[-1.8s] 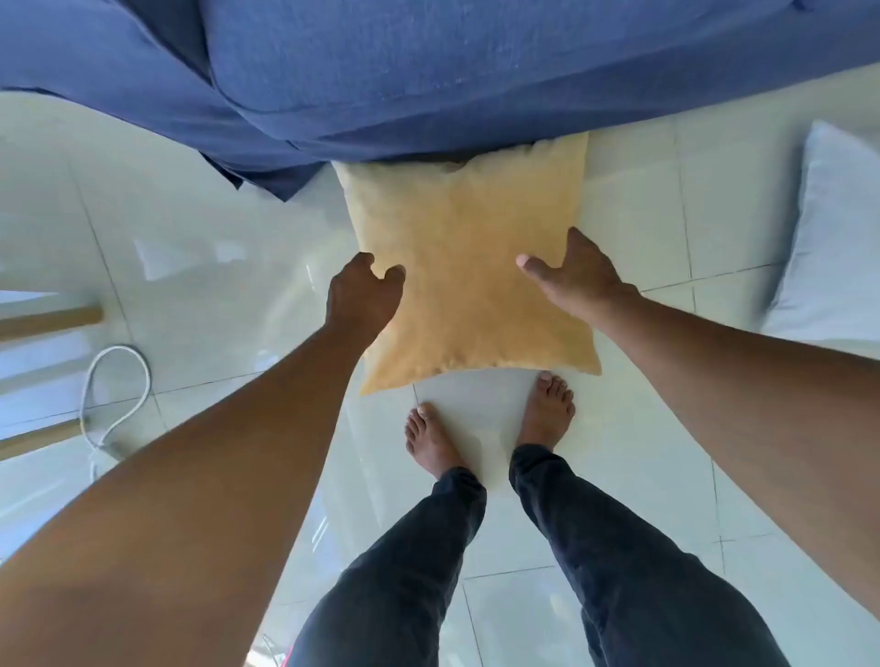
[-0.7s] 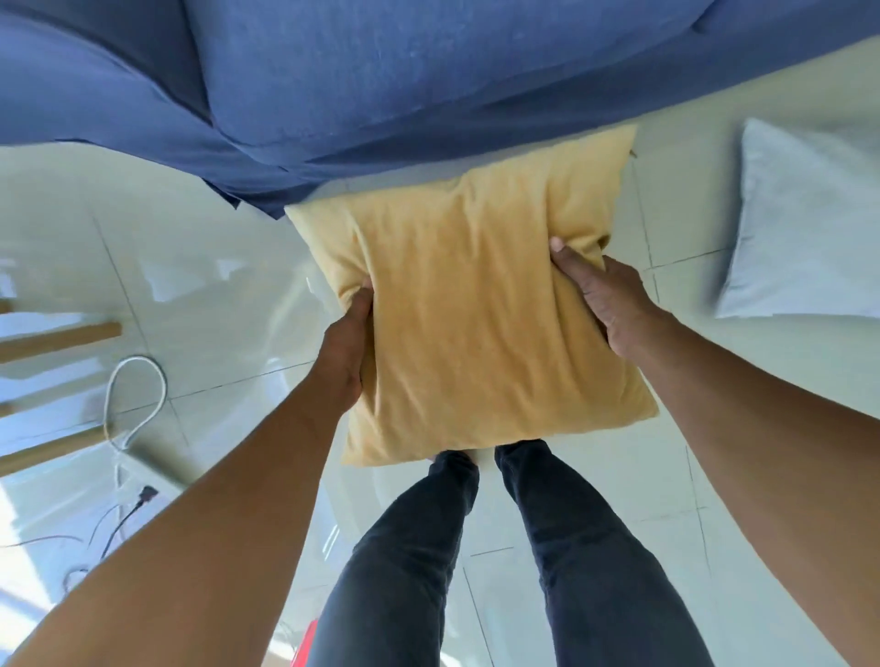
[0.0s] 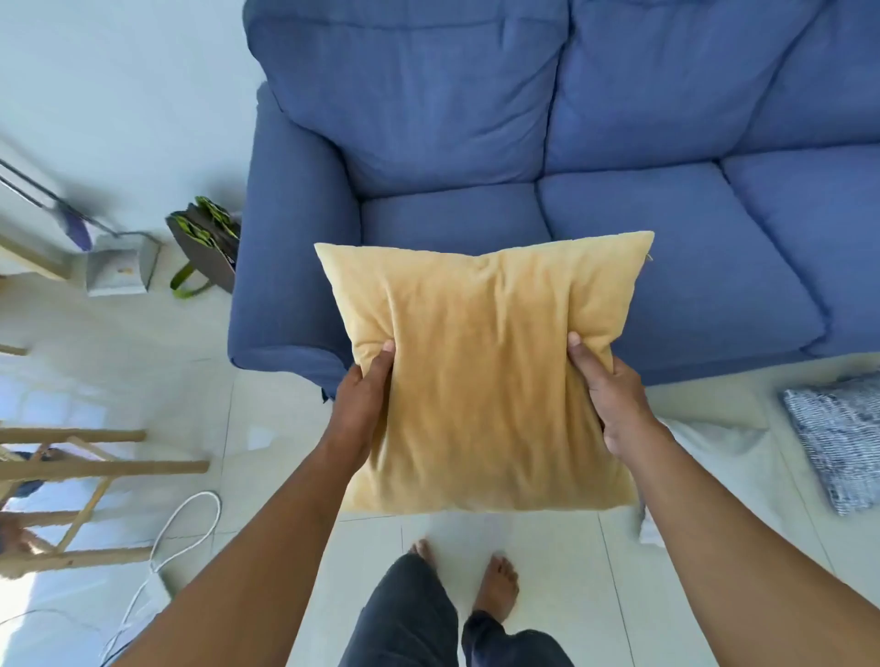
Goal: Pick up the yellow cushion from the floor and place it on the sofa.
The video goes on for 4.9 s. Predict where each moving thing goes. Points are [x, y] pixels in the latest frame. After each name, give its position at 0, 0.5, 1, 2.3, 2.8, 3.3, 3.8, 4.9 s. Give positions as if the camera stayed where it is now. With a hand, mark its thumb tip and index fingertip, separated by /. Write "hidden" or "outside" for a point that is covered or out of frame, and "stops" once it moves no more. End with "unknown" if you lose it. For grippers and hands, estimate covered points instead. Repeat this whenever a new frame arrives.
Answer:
yellow cushion: [484, 378] [469, 297] [460, 220] [453, 192] [452, 203] [451, 195] [449, 199] [418, 194]
left hand: [391, 338]/[392, 351] [366, 223]/[368, 249] [378, 141]/[378, 153] [398, 155]/[392, 146] [397, 158]/[387, 151] [354, 58]/[355, 61] [333, 52]/[320, 69] [637, 191]/[636, 161]
right hand: [569, 332]/[566, 345] [531, 203]/[533, 230] [509, 106]/[518, 136] [490, 136]/[500, 131] [494, 139]/[504, 140] [516, 36]/[520, 38] [526, 31]/[530, 50] [698, 219]/[752, 225]

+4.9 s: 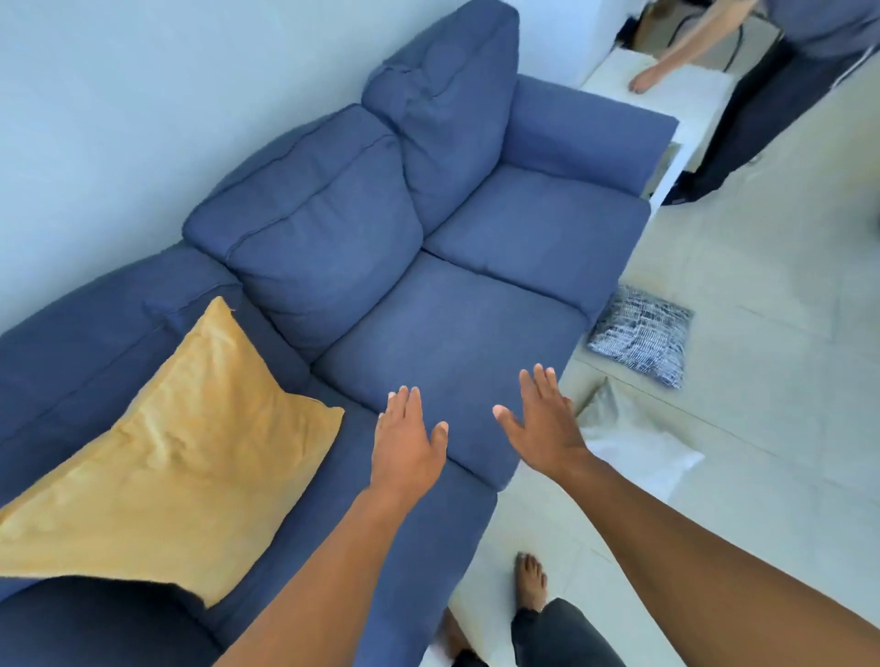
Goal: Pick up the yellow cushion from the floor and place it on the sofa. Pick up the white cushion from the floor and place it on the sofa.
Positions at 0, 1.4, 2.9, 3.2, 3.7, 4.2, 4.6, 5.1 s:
white cushion: [635, 447] [635, 447] [651, 429] [671, 406] [636, 354] [536, 307] [457, 313] [380, 292]
left hand: [445, 418]/[416, 385] [660, 386]/[643, 367] [636, 390]/[628, 389] [659, 349]/[650, 351] [623, 284]/[612, 290] [496, 243]/[490, 251] [414, 258]/[404, 270] [370, 263]/[346, 269]
right hand: [506, 402]/[536, 369] [708, 410]/[732, 411] [725, 407]/[715, 429] [765, 364]/[751, 394] [743, 271]/[727, 302] [587, 204]/[590, 226] [479, 191]/[491, 212] [420, 199]/[419, 204]

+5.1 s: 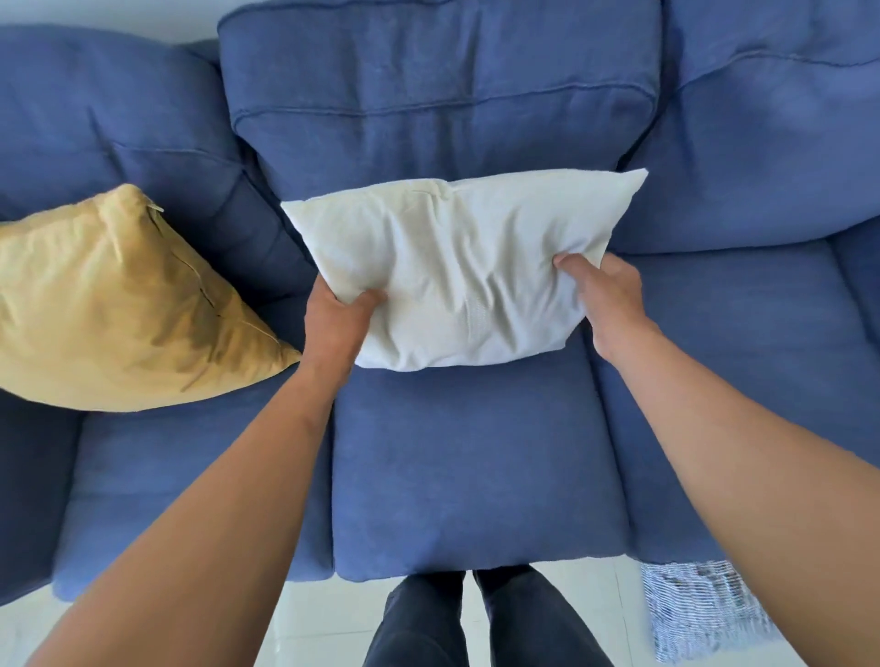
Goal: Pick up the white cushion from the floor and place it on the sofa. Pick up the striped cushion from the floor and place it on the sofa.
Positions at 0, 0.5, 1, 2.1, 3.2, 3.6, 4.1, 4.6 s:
white cushion: [465, 272] [455, 265] [455, 265] [434, 269] stops
black and white striped cushion: [704, 605] [704, 605] [704, 605] [704, 605] [704, 605] [704, 605] [711, 571] [768, 627]
left hand: [380, 293]/[358, 266] [356, 233]/[338, 223] [322, 215]/[329, 225] [744, 593]/[727, 505] outside [785, 596]/[782, 556] [736, 544]/[715, 510] [788, 596]/[772, 573]
right hand: [555, 260]/[556, 259] [555, 202]/[563, 205] [577, 175]/[578, 200] [825, 654]/outside outside [813, 666]/outside [766, 620]/[748, 636] outside

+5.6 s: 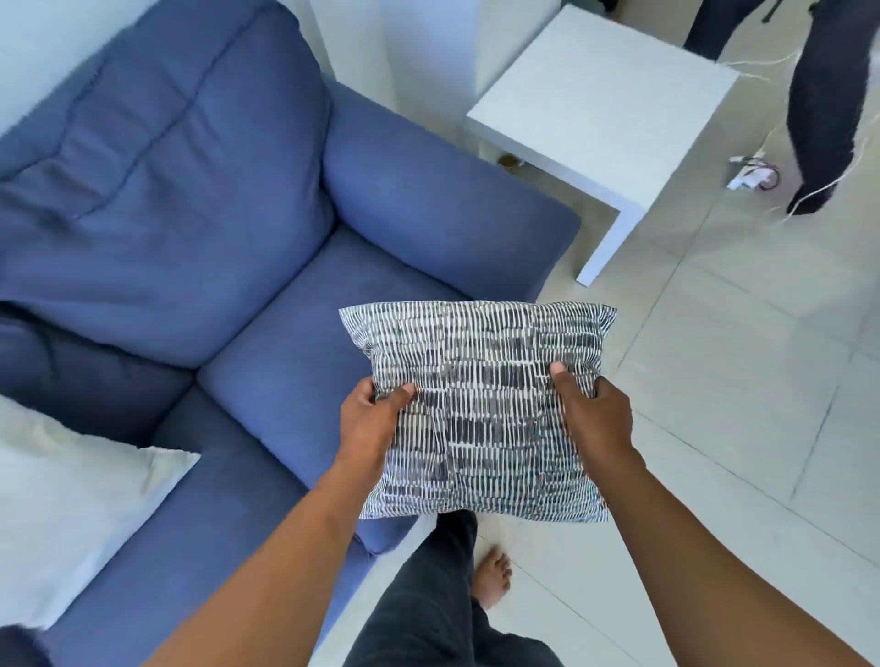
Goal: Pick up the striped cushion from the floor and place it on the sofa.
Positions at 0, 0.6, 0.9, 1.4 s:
black and white striped cushion: [484, 410] [308, 298] [246, 271] [235, 266]
left hand: [410, 387]/[402, 383] [242, 324]/[240, 325] [201, 321]/[187, 323] [212, 317]/[188, 321]
right hand: [557, 361]/[562, 379] [347, 232]/[363, 246] [277, 217]/[298, 212] [287, 228]/[295, 223]

